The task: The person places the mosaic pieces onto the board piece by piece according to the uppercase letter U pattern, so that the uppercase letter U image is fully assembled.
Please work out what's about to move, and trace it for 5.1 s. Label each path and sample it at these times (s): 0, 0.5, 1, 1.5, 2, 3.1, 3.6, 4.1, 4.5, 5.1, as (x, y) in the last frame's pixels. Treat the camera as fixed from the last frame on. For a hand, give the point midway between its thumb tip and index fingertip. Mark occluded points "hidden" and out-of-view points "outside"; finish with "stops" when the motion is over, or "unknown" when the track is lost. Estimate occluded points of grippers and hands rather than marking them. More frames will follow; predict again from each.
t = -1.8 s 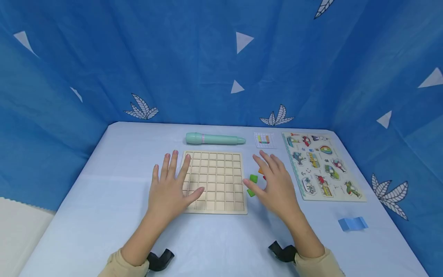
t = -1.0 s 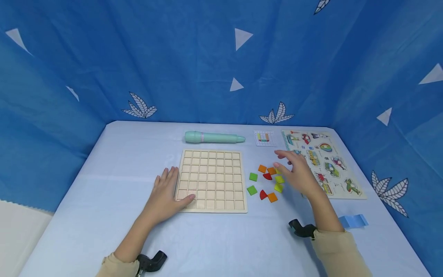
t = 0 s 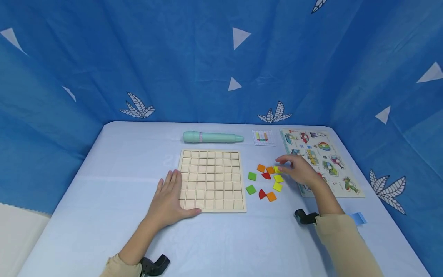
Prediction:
yellow square mosaic tile: (277, 169) (277, 169) (278, 169) (279, 168) (277, 165) (248, 161) (233, 161) (218, 160) (205, 161) (195, 160)
right hand: (278, 166) (277, 169) (276, 170) (277, 171) (277, 167) (248, 161) (232, 160) (217, 159) (203, 160) (193, 160)

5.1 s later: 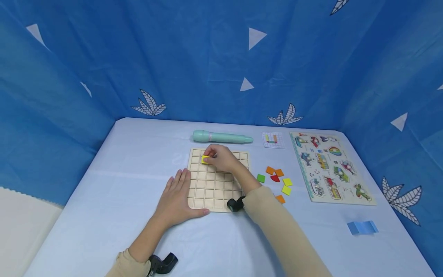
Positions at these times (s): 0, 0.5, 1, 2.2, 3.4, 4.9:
right hand: (202, 159) (201, 157) (200, 158) (201, 160) (230, 155) (287, 164)

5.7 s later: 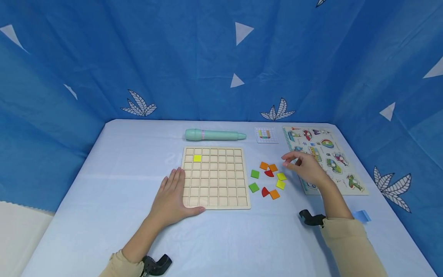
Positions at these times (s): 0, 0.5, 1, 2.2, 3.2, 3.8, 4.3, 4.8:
yellow square mosaic tile: (281, 176) (281, 176) (281, 176) (281, 176) (281, 176) (282, 175) (280, 171) (267, 166)
right hand: (284, 163) (282, 168) (281, 172) (280, 176) (281, 177) (282, 178) (280, 174) (266, 167)

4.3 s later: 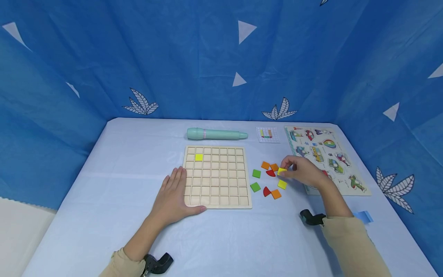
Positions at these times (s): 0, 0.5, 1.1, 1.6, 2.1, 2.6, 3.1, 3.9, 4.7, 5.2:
yellow square mosaic tile: (282, 171) (268, 166) (248, 160) (231, 159) (215, 159) (203, 159) (199, 161) (198, 163) stops
right hand: (281, 174) (268, 167) (246, 161) (229, 159) (212, 159) (200, 160) (196, 161) (195, 165) stops

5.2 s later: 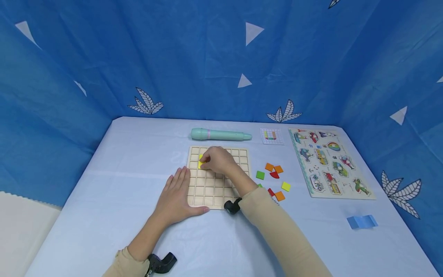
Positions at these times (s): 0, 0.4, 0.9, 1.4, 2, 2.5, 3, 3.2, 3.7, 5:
right hand: (199, 166) (200, 167) (208, 161) (230, 163) (261, 170) (284, 174) (288, 177) (287, 178) (285, 182) (284, 187)

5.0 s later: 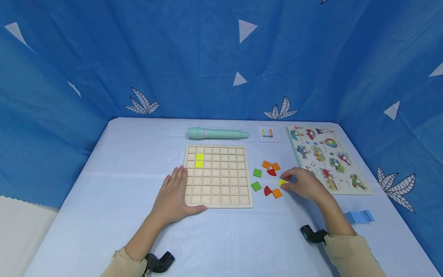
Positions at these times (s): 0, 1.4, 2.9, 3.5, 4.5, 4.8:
yellow square mosaic tile: (283, 182) (279, 176) (241, 165) (224, 161) (202, 170) (199, 170)
right hand: (282, 184) (278, 179) (238, 166) (220, 162) (199, 170) (197, 171)

